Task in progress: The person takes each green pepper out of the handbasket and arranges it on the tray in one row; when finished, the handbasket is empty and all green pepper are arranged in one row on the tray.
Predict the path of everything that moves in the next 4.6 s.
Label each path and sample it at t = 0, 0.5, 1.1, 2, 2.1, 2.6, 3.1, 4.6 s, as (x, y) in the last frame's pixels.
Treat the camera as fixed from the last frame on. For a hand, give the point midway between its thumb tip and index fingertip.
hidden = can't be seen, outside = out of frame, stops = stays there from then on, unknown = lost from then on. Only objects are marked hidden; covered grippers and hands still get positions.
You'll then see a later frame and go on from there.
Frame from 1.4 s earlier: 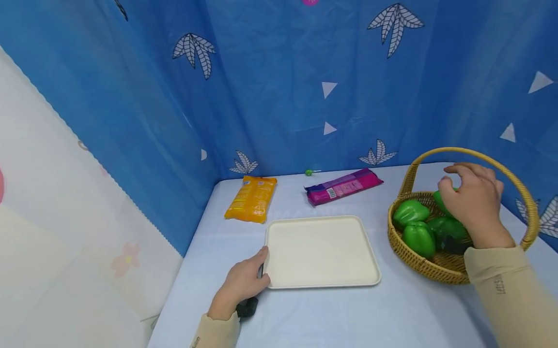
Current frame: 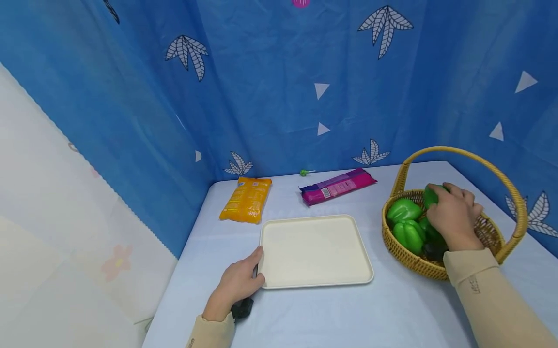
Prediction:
green bell pepper: (439, 199) (437, 199) (433, 202) (416, 194) (416, 194) (402, 188) (341, 197) (270, 223)
right hand: (440, 195) (434, 191) (436, 202) (423, 191) (422, 190) (406, 186) (341, 196) (270, 225)

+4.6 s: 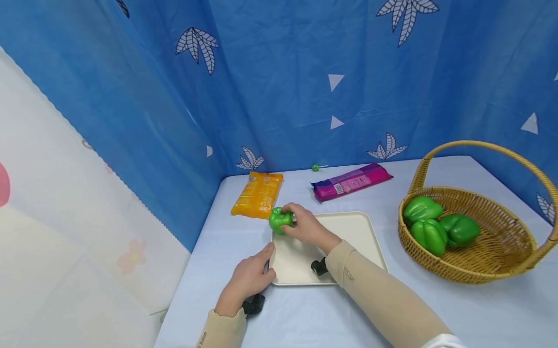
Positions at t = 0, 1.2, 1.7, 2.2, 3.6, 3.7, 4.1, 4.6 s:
right hand: (280, 222) (394, 185) (424, 200) (417, 216) (431, 210) (429, 210) (417, 219) (418, 219)

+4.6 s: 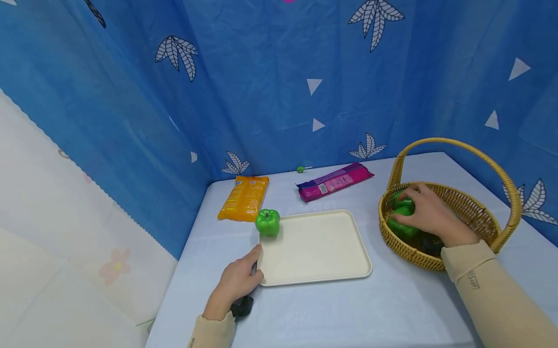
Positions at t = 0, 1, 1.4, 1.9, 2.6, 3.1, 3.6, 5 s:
green bell pepper: (403, 220) (399, 214) (398, 213) (398, 211) (398, 198) (332, 203) (296, 217) (292, 221)
right hand: (396, 212) (404, 200) (400, 208) (397, 210) (395, 197) (330, 205) (293, 219) (286, 218)

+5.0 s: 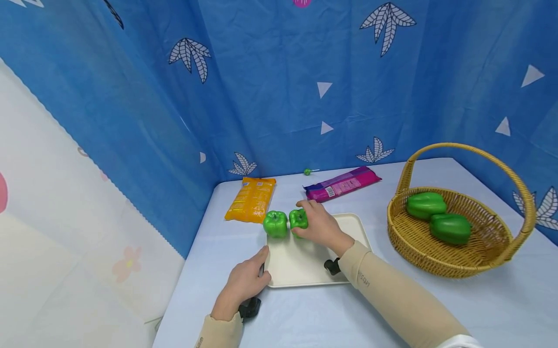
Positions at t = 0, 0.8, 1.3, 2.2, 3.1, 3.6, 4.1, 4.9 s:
green bell pepper: (426, 205) (426, 205) (426, 205) (417, 208) (413, 221) (409, 217) (409, 217) (411, 210)
right hand: (294, 219) (326, 202) (407, 192) (421, 201) (413, 206) (404, 217) (407, 207) (416, 201)

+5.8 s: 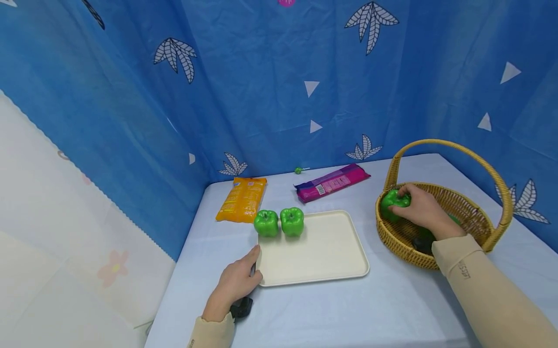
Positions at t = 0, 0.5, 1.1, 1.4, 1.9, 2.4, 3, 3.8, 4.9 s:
green bell pepper: (395, 204) (394, 204) (357, 198) (328, 212) (317, 217) stops
green bell pepper: (449, 221) (449, 221) (449, 221) (449, 221) (449, 221) (449, 221) (449, 221) (449, 221) (402, 221)
right hand: (397, 203) (396, 203) (359, 202) (329, 216) (316, 219) (314, 216) (315, 210) (420, 196) (414, 212)

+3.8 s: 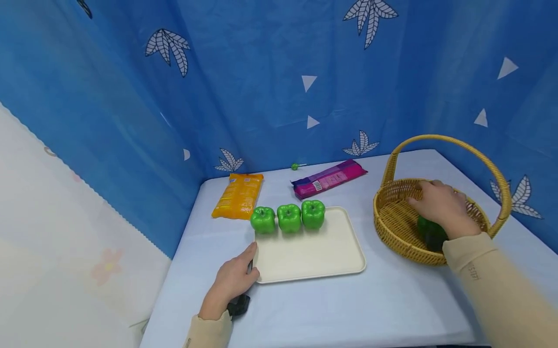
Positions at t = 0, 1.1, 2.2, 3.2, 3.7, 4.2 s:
green bell pepper: (431, 228) (405, 221) (406, 210) (402, 209) (401, 209) (400, 204)
right hand: (418, 193) (411, 209) (404, 206) (400, 211) (400, 212) (401, 205)

